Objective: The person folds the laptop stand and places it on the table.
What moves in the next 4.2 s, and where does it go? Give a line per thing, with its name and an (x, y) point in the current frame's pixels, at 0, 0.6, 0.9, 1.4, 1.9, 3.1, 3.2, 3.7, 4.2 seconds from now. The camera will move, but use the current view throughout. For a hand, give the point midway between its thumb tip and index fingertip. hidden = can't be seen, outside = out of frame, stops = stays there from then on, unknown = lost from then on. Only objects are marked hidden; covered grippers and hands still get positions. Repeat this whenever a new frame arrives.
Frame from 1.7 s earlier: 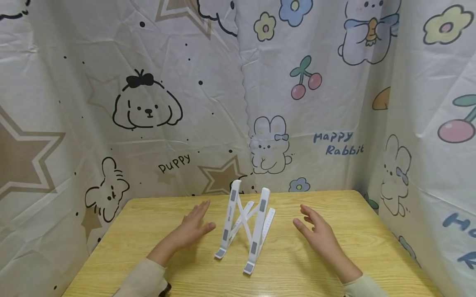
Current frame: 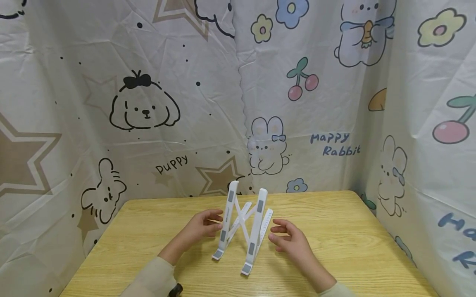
left hand: (223, 216) (224, 216) (225, 217) (226, 219) (226, 220) (227, 222) (227, 222) (230, 224) (232, 225)
right hand: (270, 225) (262, 228) (258, 229) (257, 230) (255, 232) (258, 232) (258, 231) (263, 229) (265, 226)

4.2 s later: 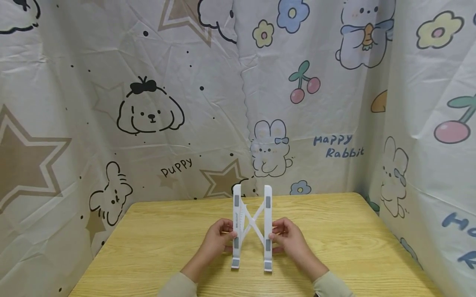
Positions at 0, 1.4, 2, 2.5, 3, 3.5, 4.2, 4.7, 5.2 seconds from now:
left hand: (235, 227) (239, 228) (240, 228) (242, 228) (245, 228) (248, 227) (251, 227) stops

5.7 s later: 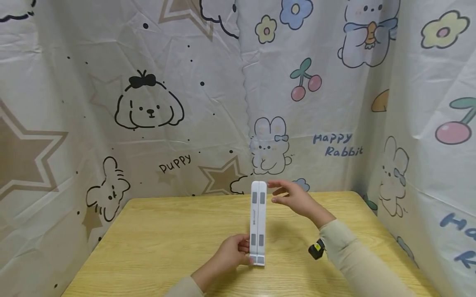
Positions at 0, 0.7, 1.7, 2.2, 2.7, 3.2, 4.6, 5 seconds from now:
white folding laptop stand: (258, 224) (260, 223) (264, 223) (267, 223) (269, 225) (270, 227) (273, 229) (272, 230)
left hand: (252, 246) (252, 251) (250, 246) (253, 257) (252, 251) (242, 240) (254, 224) (271, 205)
right hand: (267, 190) (265, 185) (270, 187) (273, 187) (276, 189) (281, 193) (286, 199) (293, 205)

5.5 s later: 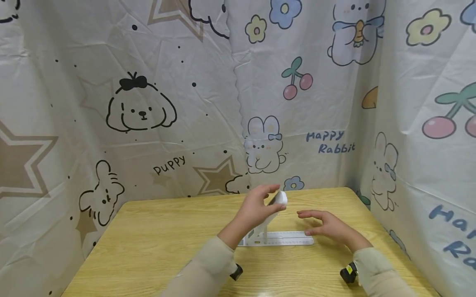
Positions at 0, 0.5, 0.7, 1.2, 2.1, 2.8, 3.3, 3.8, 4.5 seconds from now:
left hand: (281, 194) (282, 198) (281, 198) (280, 196) (280, 199) (280, 200) (280, 199) (275, 200) (265, 202)
right hand: (298, 221) (302, 232) (301, 233) (303, 244) (303, 247) (297, 245) (293, 248) (283, 251) (272, 254)

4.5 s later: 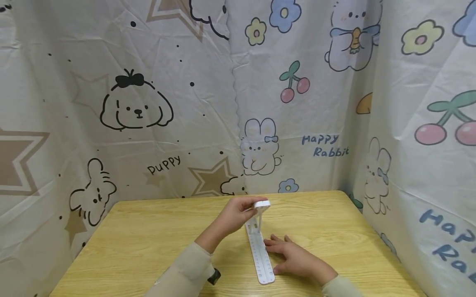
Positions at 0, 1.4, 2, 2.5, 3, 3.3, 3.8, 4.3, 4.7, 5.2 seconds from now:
left hand: (261, 204) (255, 204) (248, 205) (243, 216) (247, 228) (247, 230) (247, 229) (247, 229) (246, 228) (246, 225)
right hand: (267, 255) (261, 254) (266, 230) (260, 225) (256, 227) (256, 229) (256, 229) (256, 228) (255, 225) (255, 224)

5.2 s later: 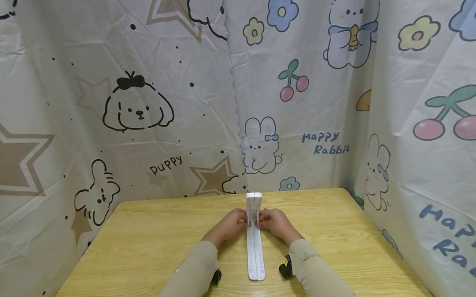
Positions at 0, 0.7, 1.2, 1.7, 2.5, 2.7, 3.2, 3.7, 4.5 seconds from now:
left hand: (248, 223) (246, 218) (248, 214) (249, 213) (247, 215) (248, 215) (248, 219) (249, 222) (249, 226)

